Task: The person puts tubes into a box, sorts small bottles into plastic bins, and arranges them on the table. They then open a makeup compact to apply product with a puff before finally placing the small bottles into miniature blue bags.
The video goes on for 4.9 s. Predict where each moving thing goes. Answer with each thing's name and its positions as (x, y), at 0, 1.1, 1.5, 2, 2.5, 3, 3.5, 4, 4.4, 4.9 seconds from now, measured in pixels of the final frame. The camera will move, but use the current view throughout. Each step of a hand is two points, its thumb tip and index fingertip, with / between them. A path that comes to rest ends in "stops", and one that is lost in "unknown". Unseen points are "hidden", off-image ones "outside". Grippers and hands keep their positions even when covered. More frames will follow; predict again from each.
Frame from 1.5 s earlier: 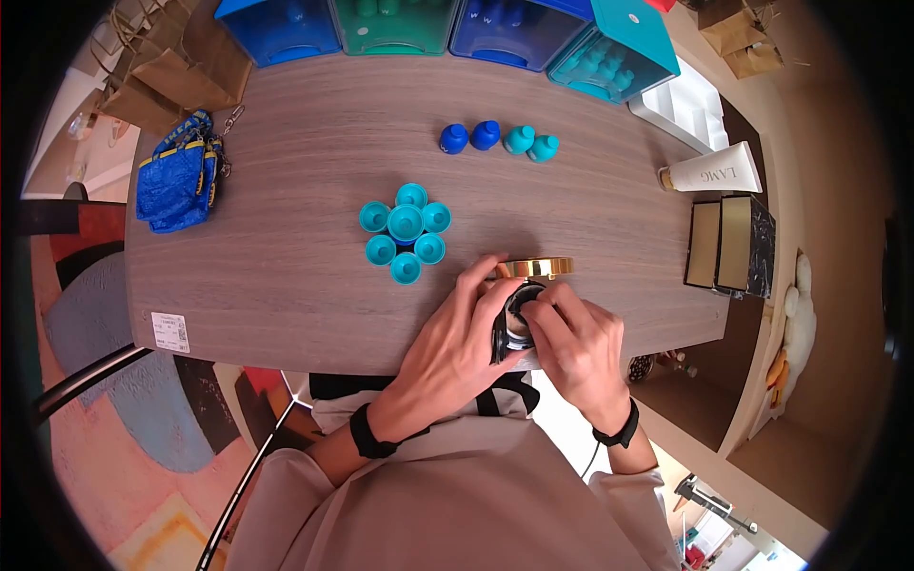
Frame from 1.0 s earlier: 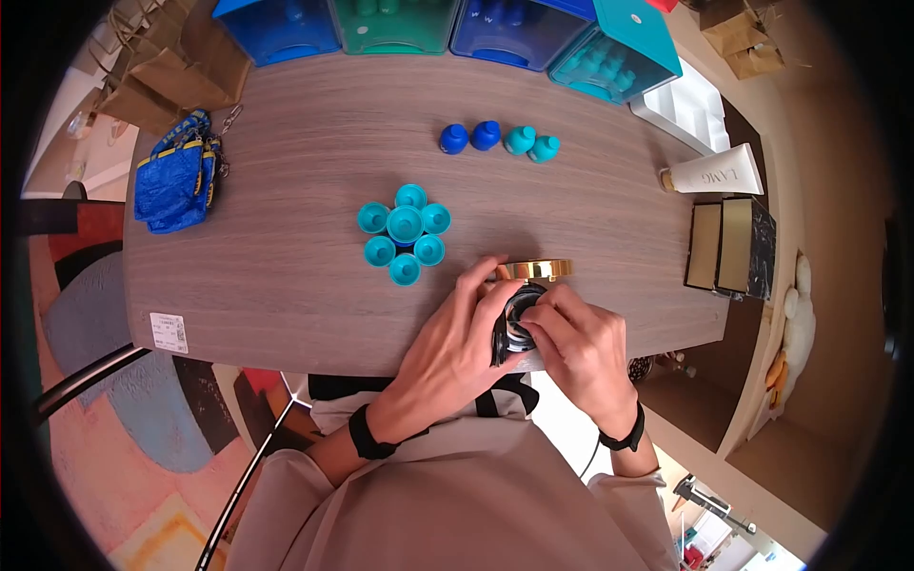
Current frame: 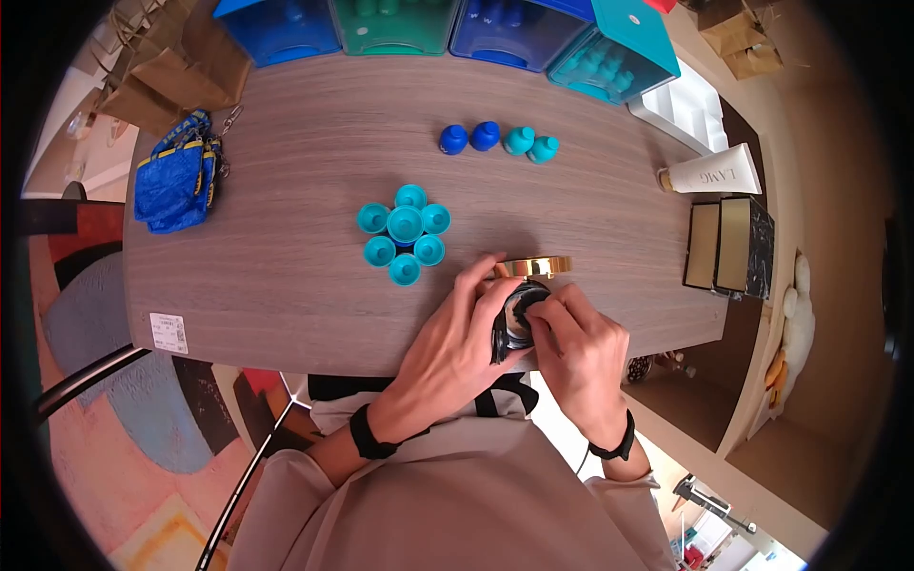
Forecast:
black and beige makeup puff: (530, 310) (522, 325) (522, 322) (521, 324) (525, 320) (525, 322) (524, 330) (522, 323) (525, 321) (514, 326)
right hand: (538, 320)/(539, 315) (537, 339)/(532, 324) (538, 340)/(531, 320) (530, 325)/(530, 317) (537, 321)/(536, 312) (537, 322)/(539, 312) (531, 330)/(533, 321) (531, 324)/(535, 313) (534, 329)/(540, 311) (525, 330)/(521, 316)

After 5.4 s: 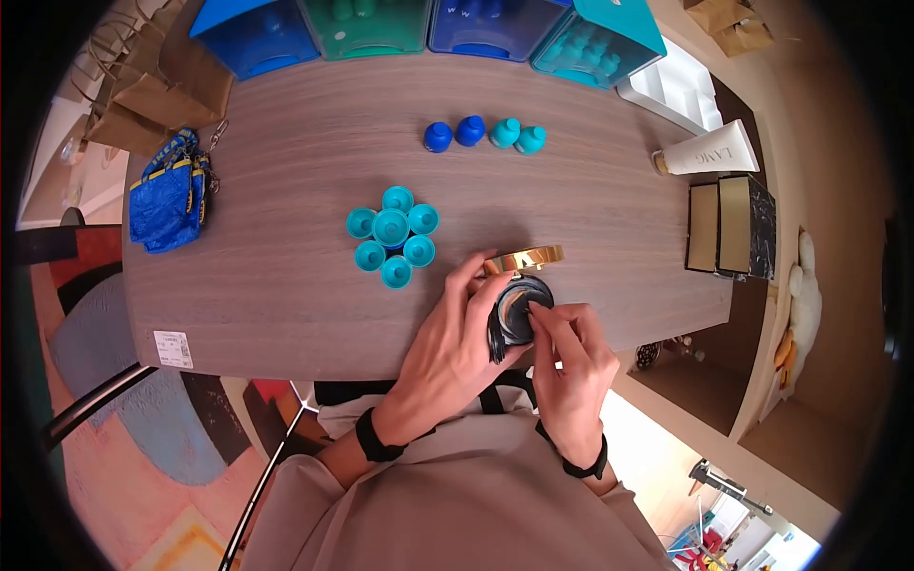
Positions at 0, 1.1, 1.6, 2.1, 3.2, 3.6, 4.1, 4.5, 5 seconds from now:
right hand: (536, 323)/(535, 309) (534, 325)/(529, 310) (539, 339)/(523, 308) (542, 342)/(533, 314) (547, 342)/(531, 316) (541, 335)/(529, 314) (539, 328)/(530, 314) (545, 326)/(539, 307) (526, 321)/(529, 308)

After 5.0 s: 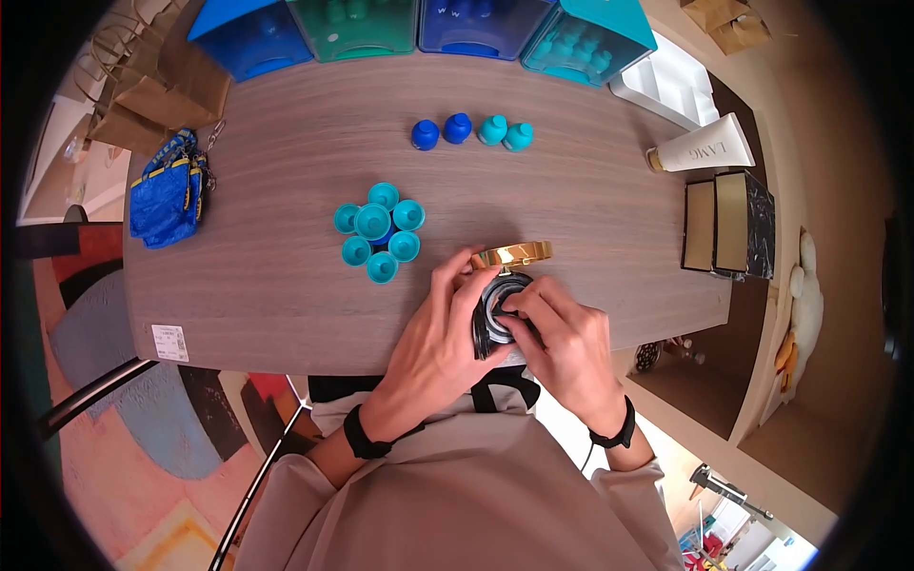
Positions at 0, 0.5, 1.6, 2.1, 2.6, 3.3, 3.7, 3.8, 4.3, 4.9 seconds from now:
right hand: (513, 319)/(515, 305) (523, 313)/(522, 303) (518, 314)/(515, 304) (519, 321)/(515, 308) (533, 313)/(535, 304) (537, 320)/(523, 306) (548, 322)/(530, 304) (549, 327)/(532, 310) (536, 320)/(519, 302) (532, 317)/(516, 300)

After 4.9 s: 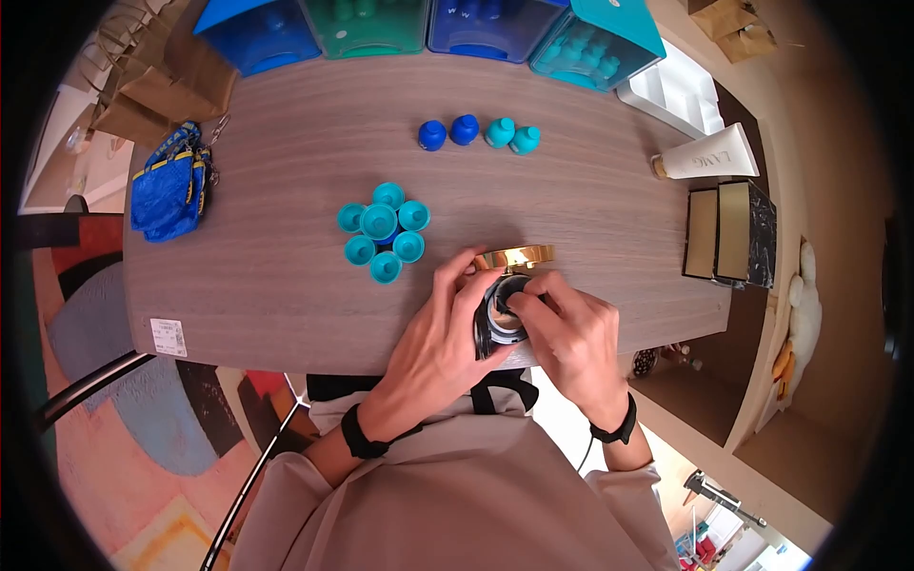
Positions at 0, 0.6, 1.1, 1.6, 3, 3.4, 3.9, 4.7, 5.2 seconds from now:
black and beige makeup puff: (511, 295) (514, 300) (513, 298) (511, 304) (518, 309) (515, 310) (522, 314) (514, 309) (513, 311)

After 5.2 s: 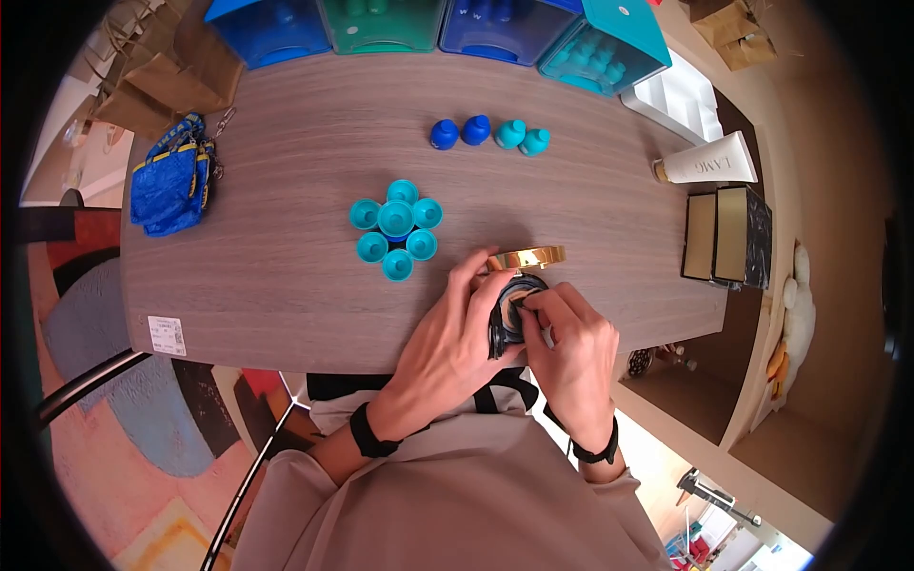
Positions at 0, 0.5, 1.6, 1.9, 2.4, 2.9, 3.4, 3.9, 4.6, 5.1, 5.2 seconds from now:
black and beige makeup puff: (521, 310) (521, 314) (517, 313) (517, 319) (518, 314) (519, 321) (518, 316) (541, 320) (519, 312) (554, 315) (573, 319)
right hand: (529, 316)/(534, 311) (529, 316)/(534, 312) (525, 308)/(530, 303) (524, 315)/(531, 313) (526, 310)/(534, 307) (529, 320)/(534, 318) (528, 311)/(533, 308) (542, 321)/(549, 316) (531, 335)/(520, 309) (567, 328)/(562, 311) (582, 328)/(581, 312)

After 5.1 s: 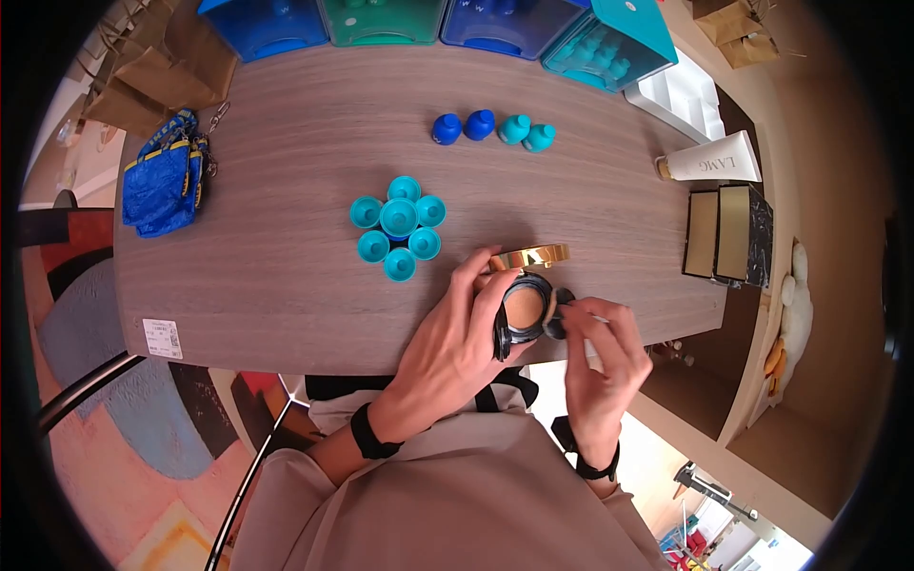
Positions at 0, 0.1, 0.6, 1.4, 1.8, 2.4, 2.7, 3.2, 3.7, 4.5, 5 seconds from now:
black and beige makeup puff: (558, 314) (578, 318) (524, 315) (520, 312) (537, 320) (520, 320) (520, 313) (522, 317) (530, 316) (534, 317) (579, 325)
right hand: (572, 327)/(567, 311) (586, 328)/(586, 312) (539, 330)/(533, 303) (534, 327)/(525, 301) (552, 329)/(545, 305) (541, 340)/(529, 310) (539, 334)/(524, 301) (545, 342)/(527, 310) (554, 340)/(534, 313) (551, 342)/(543, 322) (586, 323)/(586, 310)

